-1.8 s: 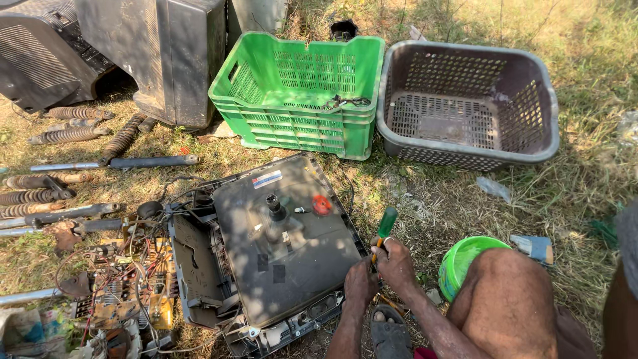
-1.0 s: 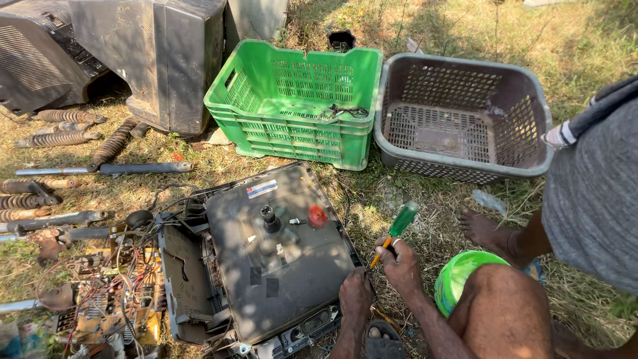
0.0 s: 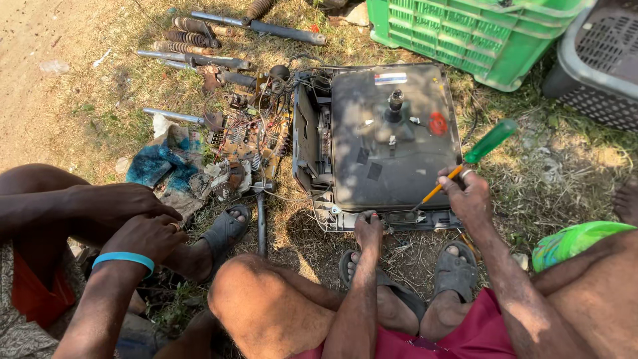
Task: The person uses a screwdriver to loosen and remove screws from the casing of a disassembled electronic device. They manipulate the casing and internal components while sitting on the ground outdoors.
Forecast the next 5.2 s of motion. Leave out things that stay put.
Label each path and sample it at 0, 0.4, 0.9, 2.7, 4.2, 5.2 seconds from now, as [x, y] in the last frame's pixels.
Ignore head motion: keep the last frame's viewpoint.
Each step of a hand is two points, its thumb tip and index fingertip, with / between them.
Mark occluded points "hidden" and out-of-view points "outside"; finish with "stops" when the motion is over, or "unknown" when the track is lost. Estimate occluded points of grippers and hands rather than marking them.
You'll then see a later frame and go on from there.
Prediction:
green-handled screwdriver with orange shaft: [461, 167] [456, 170] [454, 170] [438, 168] [443, 177] [434, 201]
small oval speaker: [396, 216] [396, 216] [396, 216] [396, 216] [400, 218] [418, 209]
left hand: [378, 214]/[378, 210] [381, 224]/[376, 215] [387, 229]/[373, 224] [321, 229]/[322, 220] [401, 228]/[400, 221] [412, 216]/[411, 216]
right hand: [443, 180]/[442, 176] [438, 184]/[437, 178] [437, 185]/[436, 180] [421, 184]/[420, 181] [428, 193]/[427, 190] [424, 210]/[422, 211]

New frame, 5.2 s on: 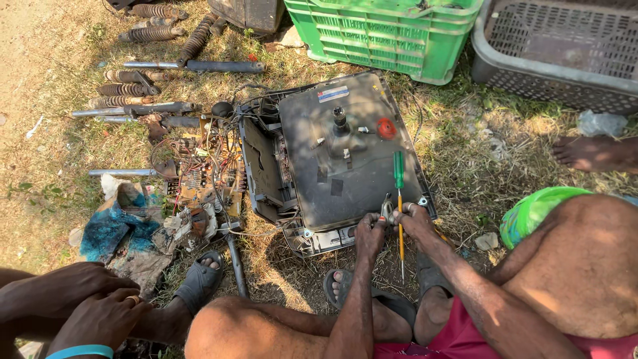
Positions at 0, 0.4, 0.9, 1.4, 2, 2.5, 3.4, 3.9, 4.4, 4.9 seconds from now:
green-handled screwdriver with orange shaft: [400, 199] [402, 150] [538, 67] outside [594, 124] [374, 37] [387, 141] [365, 164] [382, 144] [407, 127]
small oval speaker: [387, 210] [394, 183] [494, 146] [606, 228] hidden hidden hidden hidden hidden hidden
left hand: [383, 219]/[382, 219] [388, 188]/[391, 187] [478, 154]/[485, 152] [585, 232]/[577, 231] [473, 195]/[477, 187] [359, 162]/[358, 152] [338, 205]/[328, 200] [348, 221]/[341, 217] stops
right hand: [392, 210]/[392, 211] [403, 164]/[406, 169] [496, 120]/[492, 118] [634, 217]/[637, 209] [537, 185]/[535, 176] [391, 95]/[390, 86] [393, 138]/[400, 139] [374, 164]/[380, 164] [394, 153]/[399, 153] [416, 148]/[430, 152]

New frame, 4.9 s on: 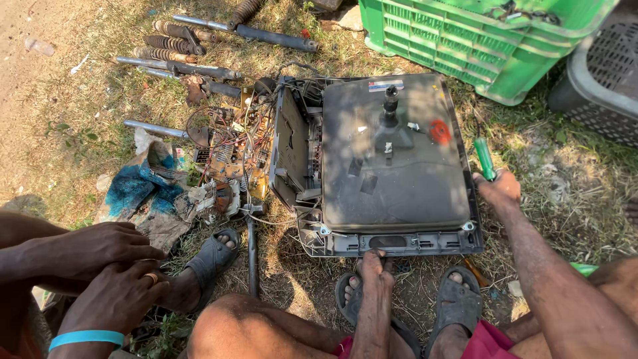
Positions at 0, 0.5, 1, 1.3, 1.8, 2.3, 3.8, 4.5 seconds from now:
green-handled screwdriver with orange shaft: [485, 165] [484, 140] [467, 182] [467, 182] [467, 182] [467, 182] [467, 182] [531, 189]
opened CRT television: [382, 162] [381, 171] [372, 172] [370, 173] [381, 196] [388, 183] [363, 203] [375, 189]
left hand: [377, 240]/[372, 236] [367, 246]/[364, 242] [324, 232]/[322, 231] [310, 234]/[309, 235] [318, 246]/[319, 247] [283, 175]/[284, 179] [273, 211]/[255, 221] [403, 190]/[384, 164]
right hand: [471, 176]/[485, 183] [473, 150]/[481, 152] [455, 151]/[454, 133] [450, 161]/[447, 141] [463, 199]/[467, 185] [454, 244]/[466, 242] [411, 266]/[420, 259] [509, 210]/[518, 213]

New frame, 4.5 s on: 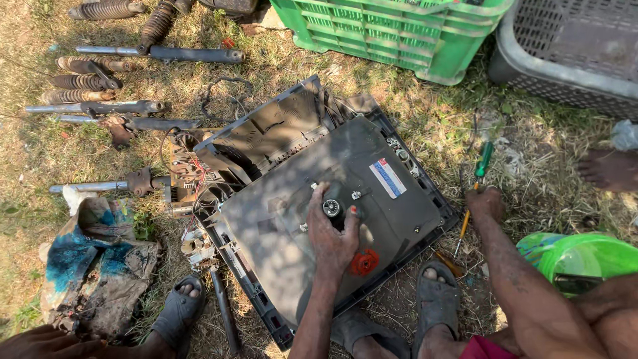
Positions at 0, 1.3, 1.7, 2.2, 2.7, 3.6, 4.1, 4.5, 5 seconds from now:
green-handled screwdriver with orange shaft: [477, 184] [500, 243] outside outside outside outside outside outside outside
opened CRT television: [319, 214] [295, 276] [296, 283] stops
left hand: [348, 211]/[321, 188] [293, 254]/[291, 261] [394, 318]/[384, 303] [423, 320]/[440, 312] [423, 326]/[440, 316] [437, 340]/[446, 326] [442, 345]/[446, 335] [432, 344]/[435, 338] [436, 342]/[442, 334]
right hand: [467, 191]/[476, 191] [479, 212]/[489, 178] [478, 284]/[474, 285] [519, 355]/[494, 349] outside/[489, 358] outside outside outside outside

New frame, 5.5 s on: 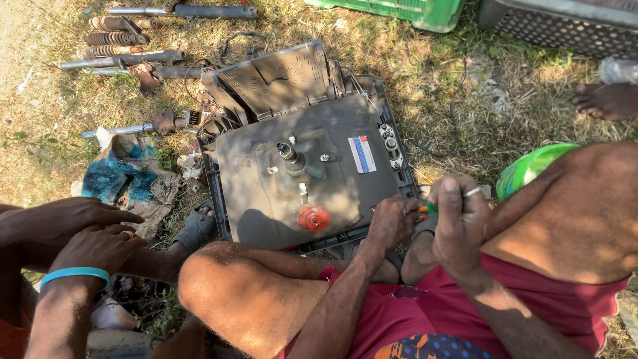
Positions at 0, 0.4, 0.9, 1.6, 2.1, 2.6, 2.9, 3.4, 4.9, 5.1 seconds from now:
green-handled screwdriver with orange shaft: [431, 208] [429, 208] [427, 206] [431, 205] [427, 199] [418, 205] [428, 192] [420, 192] [407, 155] [406, 146]
left hand: [420, 217]/[420, 207] [418, 214]/[420, 207] [423, 211]/[417, 205] [420, 206]/[423, 197] [421, 208]/[415, 199] [422, 214]/[420, 203] [425, 213]/[414, 202] [414, 210]/[408, 200] [417, 191]/[399, 188] [414, 185]/[397, 181]
right hand: [454, 176]/[442, 200] [455, 183]/[443, 200] [448, 173]/[440, 201] [441, 163]/[444, 197] [445, 159]/[443, 193] [435, 180]/[427, 209] [437, 194]/[424, 183] [418, 207]/[424, 181] [405, 219]/[413, 210] [449, 186]/[453, 178]

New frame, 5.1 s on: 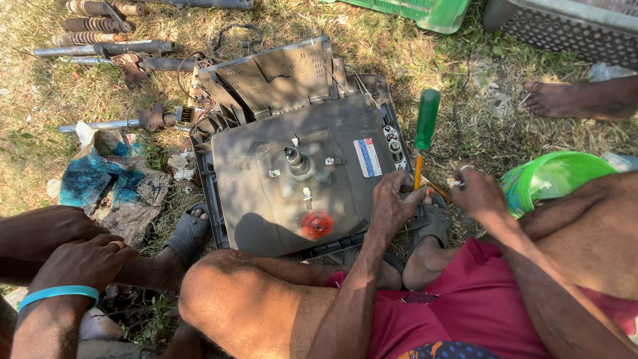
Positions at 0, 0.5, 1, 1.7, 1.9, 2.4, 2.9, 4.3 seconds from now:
green-handled screwdriver with orange shaft: [421, 152] [459, 118] [414, 56] [416, 112] [418, 121] [417, 127] [417, 128] [423, 129]
left hand: [429, 192]/[411, 188] [437, 153]/[424, 147] [400, 99]/[404, 87] [408, 148]/[412, 136] [408, 153]/[413, 141] [409, 155]/[412, 143] [410, 157]/[413, 146] [408, 157]/[405, 154]
right hand: [458, 192]/[462, 184] [492, 100]/[485, 76] [434, 5]/[421, 39] [429, 69]/[423, 99] [431, 81]/[425, 110] [430, 91]/[425, 119] [433, 93]/[427, 120] [453, 90]/[443, 120]

